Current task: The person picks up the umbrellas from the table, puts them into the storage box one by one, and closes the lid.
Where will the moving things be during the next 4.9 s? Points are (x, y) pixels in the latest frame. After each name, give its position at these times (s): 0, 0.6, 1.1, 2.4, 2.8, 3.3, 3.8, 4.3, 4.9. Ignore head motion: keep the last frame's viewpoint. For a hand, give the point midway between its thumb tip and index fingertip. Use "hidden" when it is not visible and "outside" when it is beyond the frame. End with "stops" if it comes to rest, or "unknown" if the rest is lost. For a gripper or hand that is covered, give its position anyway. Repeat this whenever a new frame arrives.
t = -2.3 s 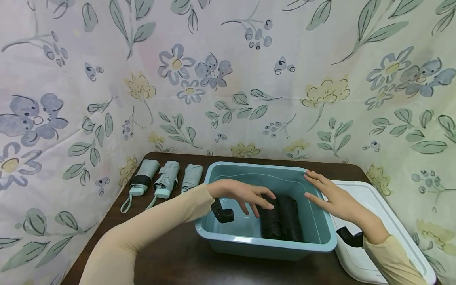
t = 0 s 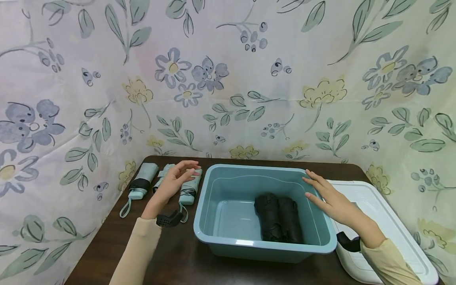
mint green folded umbrella: (190, 186) (190, 186) (190, 186) (192, 182) (191, 183) (187, 182) (186, 179) (188, 176) (191, 173)
left hand: (195, 168) (198, 176) (199, 182) (200, 181) (198, 185) (192, 177) (188, 172) (187, 167) (190, 161)

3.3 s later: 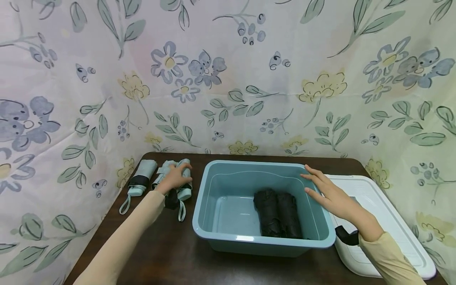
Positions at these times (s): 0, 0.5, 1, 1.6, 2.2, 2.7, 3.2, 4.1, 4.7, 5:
mint green folded umbrella: (185, 180) (183, 176) (184, 173) (186, 169) (190, 167) (198, 167) (209, 172) (234, 188) (246, 197) (249, 202)
left hand: (190, 173) (187, 168) (186, 163) (188, 157) (194, 154) (201, 153) (213, 158) (241, 175) (252, 183) (256, 188)

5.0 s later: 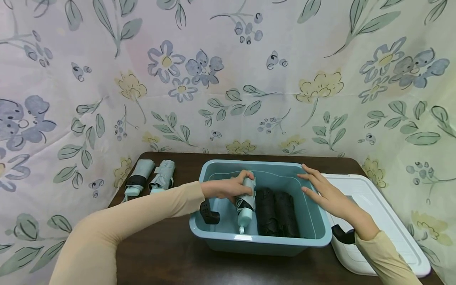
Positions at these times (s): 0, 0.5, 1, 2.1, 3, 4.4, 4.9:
mint green folded umbrella: (247, 201) (251, 208) (251, 213) stops
left hand: (253, 187) (260, 194) (258, 201) (259, 198) (248, 192) (222, 161) (205, 158)

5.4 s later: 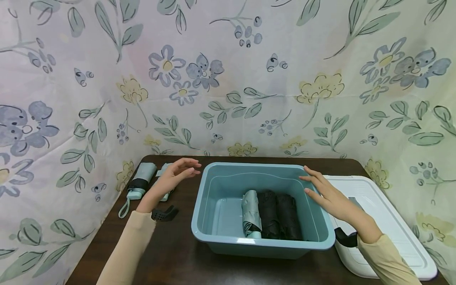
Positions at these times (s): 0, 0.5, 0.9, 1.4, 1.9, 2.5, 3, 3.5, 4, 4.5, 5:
left hand: (194, 167) (187, 174) (182, 177) (175, 180) (173, 180) (173, 181) (173, 180) (171, 179) (170, 176) (172, 174) (174, 173)

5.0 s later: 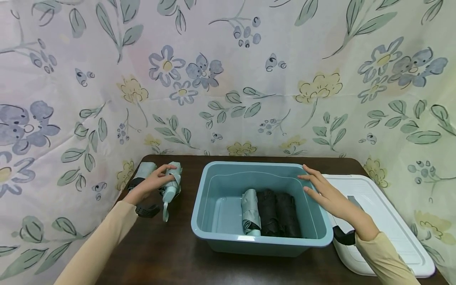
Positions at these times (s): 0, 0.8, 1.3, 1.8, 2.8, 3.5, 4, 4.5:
mint green folded umbrella: (172, 181) (174, 175) (179, 171) (188, 170) (208, 174) (222, 178) (231, 183) (236, 192)
left hand: (174, 173) (173, 165) (177, 162) (185, 158) (208, 162) (225, 166) (233, 172) (239, 181)

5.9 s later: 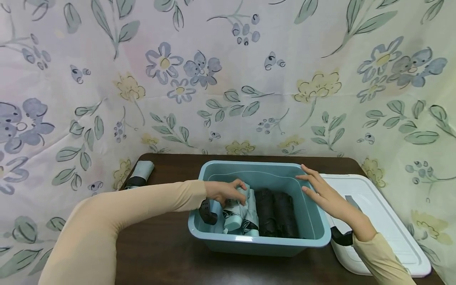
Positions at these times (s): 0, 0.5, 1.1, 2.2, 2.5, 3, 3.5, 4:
left hand: (245, 197) (245, 199) (241, 203) (241, 194) (242, 189) (242, 183) (238, 177) (223, 164)

